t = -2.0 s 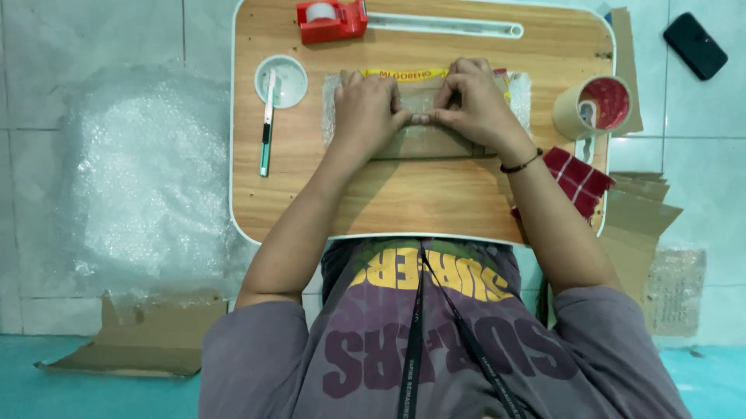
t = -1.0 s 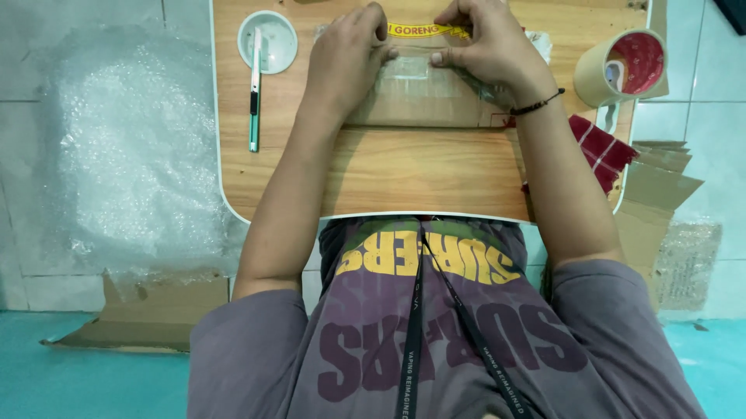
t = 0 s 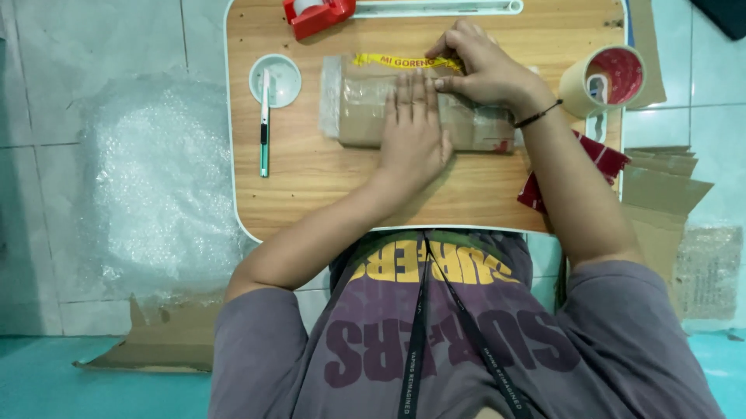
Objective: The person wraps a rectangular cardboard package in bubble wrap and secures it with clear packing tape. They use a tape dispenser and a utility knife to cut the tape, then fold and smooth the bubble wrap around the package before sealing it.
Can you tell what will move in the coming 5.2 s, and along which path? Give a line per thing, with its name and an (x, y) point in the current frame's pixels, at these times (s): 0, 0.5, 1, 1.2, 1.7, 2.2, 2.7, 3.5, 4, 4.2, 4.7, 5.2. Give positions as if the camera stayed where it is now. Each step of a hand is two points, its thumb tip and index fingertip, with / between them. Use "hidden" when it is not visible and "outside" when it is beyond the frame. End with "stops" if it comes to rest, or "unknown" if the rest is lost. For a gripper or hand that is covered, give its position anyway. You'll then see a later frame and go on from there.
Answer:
rectangular cardboard package: (425, 104) (426, 105) (428, 104) (429, 106) (426, 112) (422, 112) (421, 114) (416, 115) stops
left hand: (448, 129)/(426, 77) (441, 136)/(401, 86) (435, 138)/(420, 92) (461, 164)/(441, 98) (454, 154)/(439, 99) (454, 157)/(431, 99) (450, 159)/(438, 98) (467, 162)/(459, 110) (468, 160)/(467, 107) (466, 159)/(470, 111) (465, 161)/(465, 113) (462, 163)/(466, 115)
right hand: (436, 84)/(434, 57) (446, 75)/(430, 57) (444, 77)/(430, 56) (448, 79)/(432, 58) (495, 61)/(489, 34) (490, 114)/(496, 65) (500, 87)/(495, 66) (481, 112)/(491, 70) stops

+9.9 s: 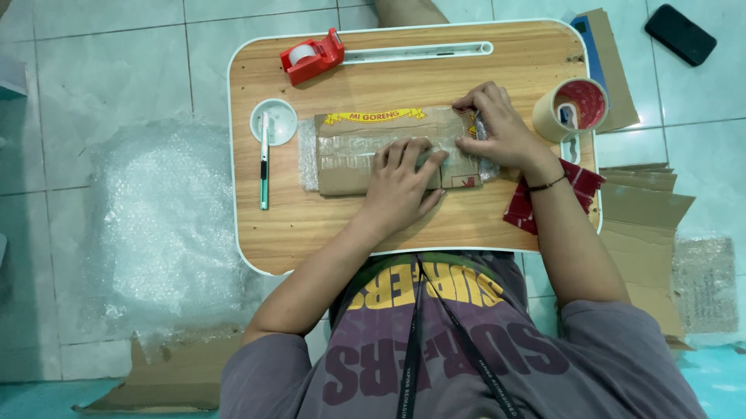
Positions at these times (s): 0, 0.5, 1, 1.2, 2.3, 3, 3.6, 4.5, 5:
rectangular cardboard package: (397, 150) (397, 150) (397, 148) (397, 149) (373, 146) (374, 149) (375, 145) (380, 158) (375, 151)
sheet of clear bubble wrap: (167, 228) (167, 228) (167, 228) (167, 228) (167, 228) (166, 262) (153, 260) (154, 227) (144, 212)
left hand: (439, 191)/(443, 156) (438, 190)/(443, 153) (438, 190)/(444, 155) (439, 190)/(444, 155) (169, 229)/(150, 234) (179, 257)/(176, 256) (185, 244)/(185, 240) (145, 245)/(144, 247) unknown
right hand: (457, 144)/(458, 112) (455, 143)/(458, 112) (455, 142)/(457, 109) (456, 141)/(457, 109) (442, 132)/(432, 102) (443, 132)/(433, 103) (445, 131)/(435, 101) (445, 148)/(439, 114) (479, 136)/(488, 93)

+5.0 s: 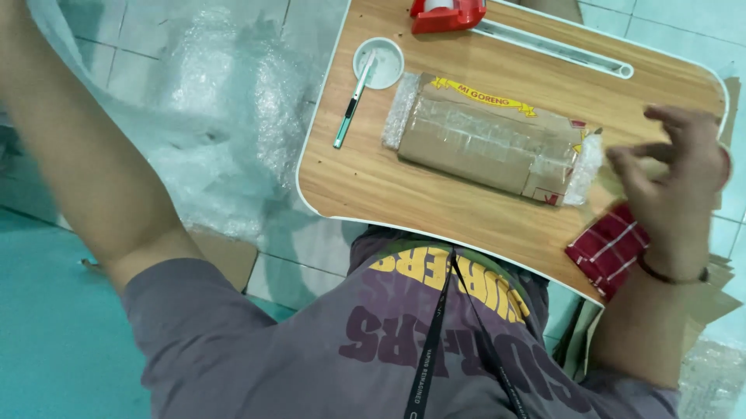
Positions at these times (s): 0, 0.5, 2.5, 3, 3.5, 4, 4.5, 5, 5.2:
rectangular cardboard package: (492, 139) (492, 139) (492, 139) (492, 139) (492, 139) (511, 136) (546, 121) (740, 216) outside
sheet of clear bubble wrap: (224, 115) (240, 68) (438, 185) (433, 168) (428, 151) (393, 127) (320, 94) (428, 151) (459, 144)
red tape dispenser: (448, 13) (448, 13) (433, 2) (504, 34) (590, 73) (696, 121) (696, 121) hidden hidden
right hand: (611, 154)/(648, 113) (539, 186)/(510, 143) (436, 18)/outside unknown

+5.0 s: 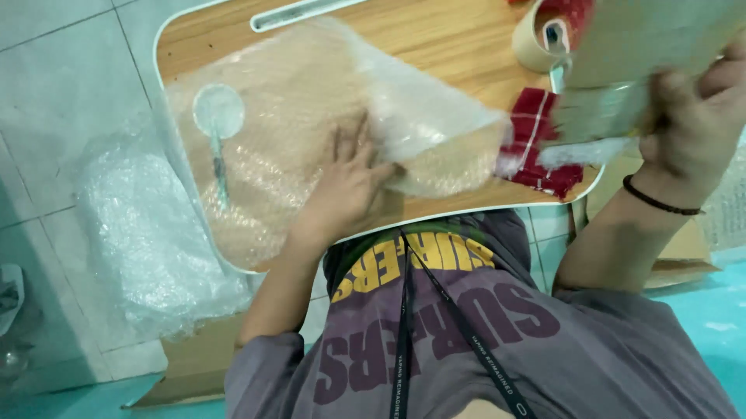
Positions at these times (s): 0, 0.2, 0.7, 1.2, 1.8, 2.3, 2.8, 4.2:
rectangular cardboard package: (647, 52) (719, 133) (479, 99) (387, 100) (398, 102) (401, 100) (404, 106) (410, 108)
sheet of clear bubble wrap: (332, 140) (351, 121) (346, 129) (335, 126) (335, 126) (335, 128) (319, 127) (324, 125)
left hand: (382, 187)/(395, 171) (397, 202)/(395, 182) (399, 145)/(397, 98) (362, 125)/(319, 69) (380, 124)/(352, 73) (387, 125)/(353, 73) (378, 121)/(346, 76) (396, 120)/(351, 79)
right hand: (662, 73)/(709, 19) outside (447, 138)/(435, 142) (473, 154)/(453, 152) (494, 109)/(525, 47) (486, 101)/(518, 36) (448, 112)/(416, 75) (453, 99)/(434, 74)

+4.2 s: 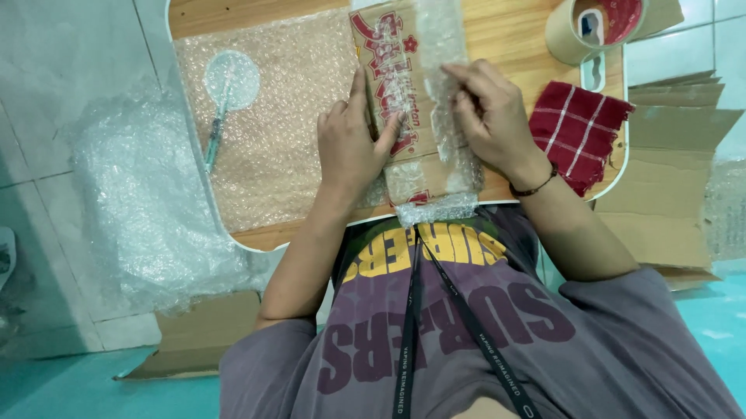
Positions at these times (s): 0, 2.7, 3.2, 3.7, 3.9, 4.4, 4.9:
left hand: (401, 114)/(356, 70) (397, 107)/(366, 60) (397, 109)/(371, 60) (397, 112)/(358, 64) (399, 112)/(357, 67) (403, 113)/(359, 72) (398, 111)/(362, 73)
right hand: (460, 94)/(442, 68) (611, 8)/outside unknown

